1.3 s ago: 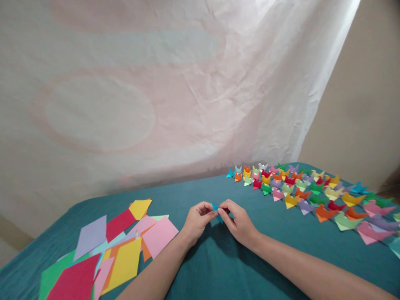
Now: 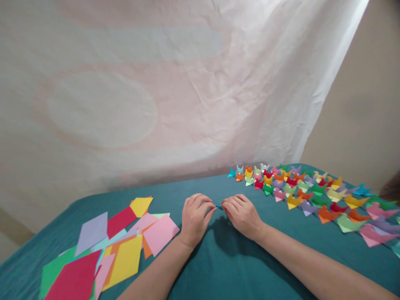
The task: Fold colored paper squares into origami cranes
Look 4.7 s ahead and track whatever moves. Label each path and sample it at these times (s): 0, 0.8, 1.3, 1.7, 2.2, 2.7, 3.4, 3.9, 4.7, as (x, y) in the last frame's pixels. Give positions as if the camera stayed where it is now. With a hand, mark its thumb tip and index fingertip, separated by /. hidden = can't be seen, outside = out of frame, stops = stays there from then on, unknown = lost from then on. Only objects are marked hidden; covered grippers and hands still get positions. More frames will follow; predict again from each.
left hand: (215, 209)/(216, 209) (215, 210)/(213, 207) (217, 211)/(217, 209) (216, 210)/(215, 211) (221, 214)/(219, 214) (220, 212)/(218, 214) (214, 203)/(220, 210) (223, 215)/(222, 217) (217, 207)/(217, 211)
right hand: (225, 208)/(221, 210) (225, 208)/(222, 210) (225, 209)/(222, 211) (224, 209)/(222, 211) (225, 213)/(223, 215) (226, 212)/(225, 215) (226, 209)/(226, 214) (226, 209)/(226, 213) (220, 217)/(226, 225)

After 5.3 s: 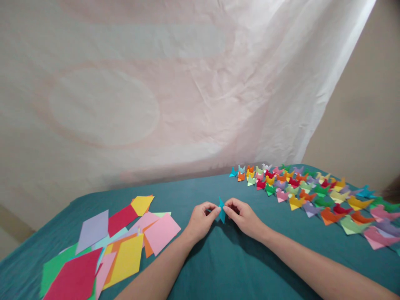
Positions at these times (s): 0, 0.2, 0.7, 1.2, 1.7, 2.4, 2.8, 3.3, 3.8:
left hand: (221, 208)/(221, 213) (218, 205)/(222, 213) (222, 211)/(220, 208) (221, 212)/(221, 209) (223, 217)/(226, 203) (221, 210)/(224, 207) (220, 208)/(223, 207) (221, 210)/(217, 205) (222, 209)/(219, 210)

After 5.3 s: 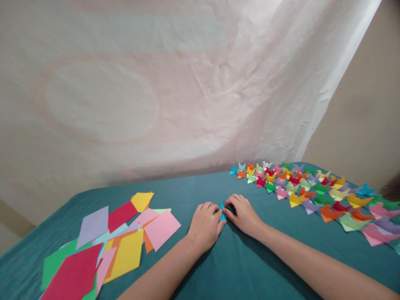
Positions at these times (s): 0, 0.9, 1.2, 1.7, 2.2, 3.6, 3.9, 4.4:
left hand: (226, 222)/(225, 215) (229, 227)/(227, 220) (232, 232)/(226, 220) (226, 240)/(227, 225) (226, 244)/(228, 226) (229, 248)/(228, 226) stops
right hand: (225, 210)/(226, 208) (227, 212)/(223, 215) (230, 221)/(224, 217) (232, 221)/(223, 217) (231, 220)/(222, 215) (228, 212)/(222, 205) (234, 211)/(221, 204) (241, 218)/(221, 213)

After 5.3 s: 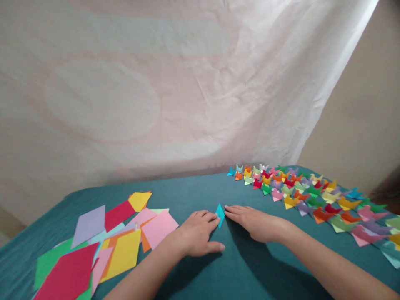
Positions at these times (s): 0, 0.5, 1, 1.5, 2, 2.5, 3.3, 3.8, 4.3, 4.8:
left hand: (225, 252)/(223, 222) (227, 253)/(223, 221) (227, 244)/(222, 225) (223, 233)/(221, 226) (223, 235)/(221, 225) (219, 235)/(218, 229) (215, 223)/(220, 215) (216, 224)/(220, 214) (219, 224)/(218, 217) (221, 224)/(218, 209)
right hand: (249, 228)/(224, 214) (248, 230)/(223, 215) (244, 230)/(224, 215) (241, 229)/(224, 216) (229, 220)/(224, 219) (226, 221)/(217, 217) (228, 224)/(217, 218) (239, 233)/(217, 224) (231, 216)/(223, 215) (223, 214)/(225, 215)

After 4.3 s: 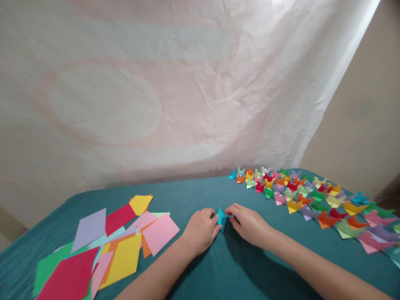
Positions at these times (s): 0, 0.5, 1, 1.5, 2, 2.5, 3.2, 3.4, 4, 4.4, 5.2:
left hand: (222, 228)/(220, 221) (224, 228)/(220, 213) (218, 219)/(218, 217) (220, 216)/(217, 219) (221, 217)/(217, 222) (220, 215)/(216, 220) (221, 214)/(219, 220) (221, 214)/(219, 219) (225, 219)/(225, 223) stops
right hand: (234, 220)/(225, 219) (226, 218)/(227, 219) (224, 215)/(226, 220) (223, 215)/(225, 221) (223, 219)/(225, 225) (220, 226)/(228, 233) (220, 225)/(225, 234) (220, 225)/(225, 234) (226, 211)/(222, 211) (226, 213)/(221, 211) (226, 215)/(223, 215)

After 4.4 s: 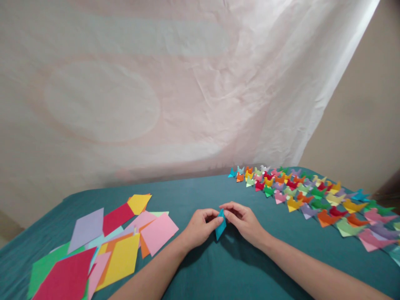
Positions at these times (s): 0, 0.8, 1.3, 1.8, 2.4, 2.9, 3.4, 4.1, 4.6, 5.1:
left hand: (224, 219)/(225, 223) (224, 219)/(225, 222) (223, 218)/(226, 220) (222, 218)/(226, 217) (223, 217)/(226, 219) (224, 216)/(227, 218) (224, 215)/(226, 217) (220, 210)/(221, 216) (220, 209)/(224, 209) (223, 213)/(224, 209)
right hand: (225, 212)/(220, 210) (225, 214)/(223, 214) (227, 215)/(225, 216) (227, 216)/(226, 217) (226, 215)/(225, 217) (226, 216)/(225, 218) (227, 217)/(225, 220) (226, 217)/(224, 220) (224, 217)/(225, 224) (228, 211)/(226, 216)

